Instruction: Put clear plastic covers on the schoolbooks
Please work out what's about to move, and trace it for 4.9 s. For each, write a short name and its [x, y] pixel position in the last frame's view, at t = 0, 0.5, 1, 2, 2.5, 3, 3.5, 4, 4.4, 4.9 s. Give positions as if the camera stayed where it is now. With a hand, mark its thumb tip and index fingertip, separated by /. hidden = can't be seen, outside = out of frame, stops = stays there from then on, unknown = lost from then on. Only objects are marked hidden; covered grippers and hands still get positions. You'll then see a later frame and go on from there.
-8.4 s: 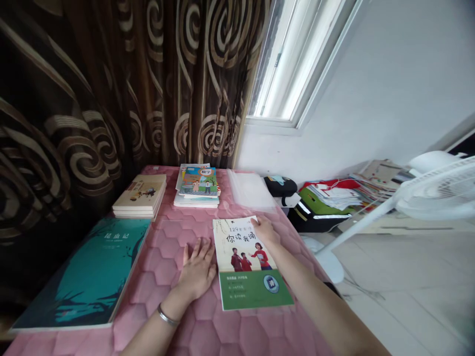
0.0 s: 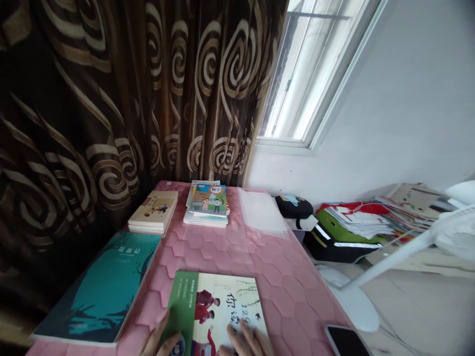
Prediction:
green and white poetry book: hidden hidden [208, 326] [210, 328] [214, 323] [217, 311] [217, 309] [215, 316] [215, 313] [213, 311]

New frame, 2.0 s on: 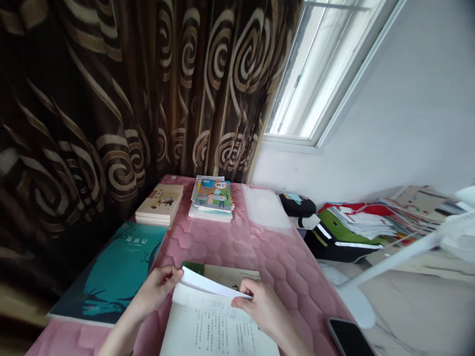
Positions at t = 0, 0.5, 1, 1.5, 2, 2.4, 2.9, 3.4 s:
green and white poetry book: [219, 314] [223, 310] [224, 299] [224, 298] [223, 304] [222, 301] [221, 299] [217, 293]
clear plastic book cover: [221, 247] [221, 247] [222, 242] [228, 241] [222, 245] [223, 241] [224, 240] [222, 233]
left hand: [187, 272]/[177, 287] [186, 265]/[182, 271] [193, 232]/[190, 234] [197, 235]/[195, 232] [190, 240]/[190, 238] [191, 245]/[192, 236] [198, 252]/[196, 240] [195, 246]/[193, 240]
right hand: [236, 299]/[245, 304] [230, 280]/[224, 266] [208, 287]/[202, 265] [206, 287]/[199, 267] [204, 288]/[197, 272] [204, 282]/[198, 265] [203, 277]/[198, 260] [230, 263]/[228, 254]

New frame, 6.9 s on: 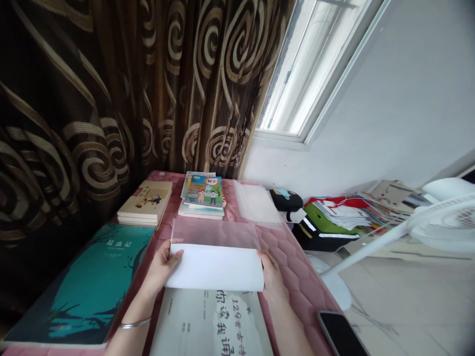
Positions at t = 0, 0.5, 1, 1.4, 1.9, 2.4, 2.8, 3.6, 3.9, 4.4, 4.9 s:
green and white poetry book: [213, 297] [213, 297] [213, 296] [213, 294] [213, 290] [213, 282] [215, 283] [214, 283] [214, 281] stops
clear plastic book cover: [215, 233] [214, 234] [214, 232] [214, 231] [215, 229] [212, 225] [215, 226] [215, 223] stops

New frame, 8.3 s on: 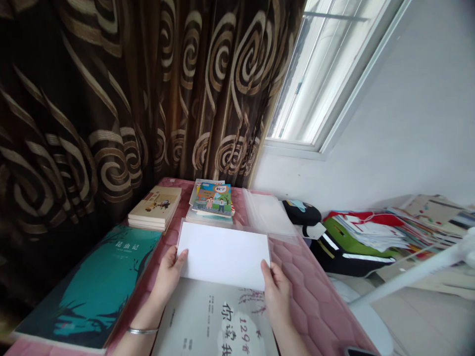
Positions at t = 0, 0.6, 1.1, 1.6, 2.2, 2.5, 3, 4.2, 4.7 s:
clear plastic book cover: [225, 225] [225, 226] [225, 226] [225, 226] [224, 226] [223, 226] [223, 226] [220, 236] [217, 236]
left hand: [188, 250]/[187, 251] [188, 250]/[188, 249] [188, 251]/[187, 249] [188, 250]/[187, 251] [190, 251]/[187, 250] [189, 253]/[187, 248] [189, 251]/[187, 250] [190, 259]/[181, 247] [185, 260]/[183, 252]
right hand: [262, 262]/[262, 273] [262, 261]/[263, 274] [262, 262]/[264, 275] [262, 264]/[263, 274] [260, 264]/[263, 274] [260, 264]/[265, 279] [259, 263]/[263, 277] [249, 255]/[254, 267] [250, 259]/[249, 253]

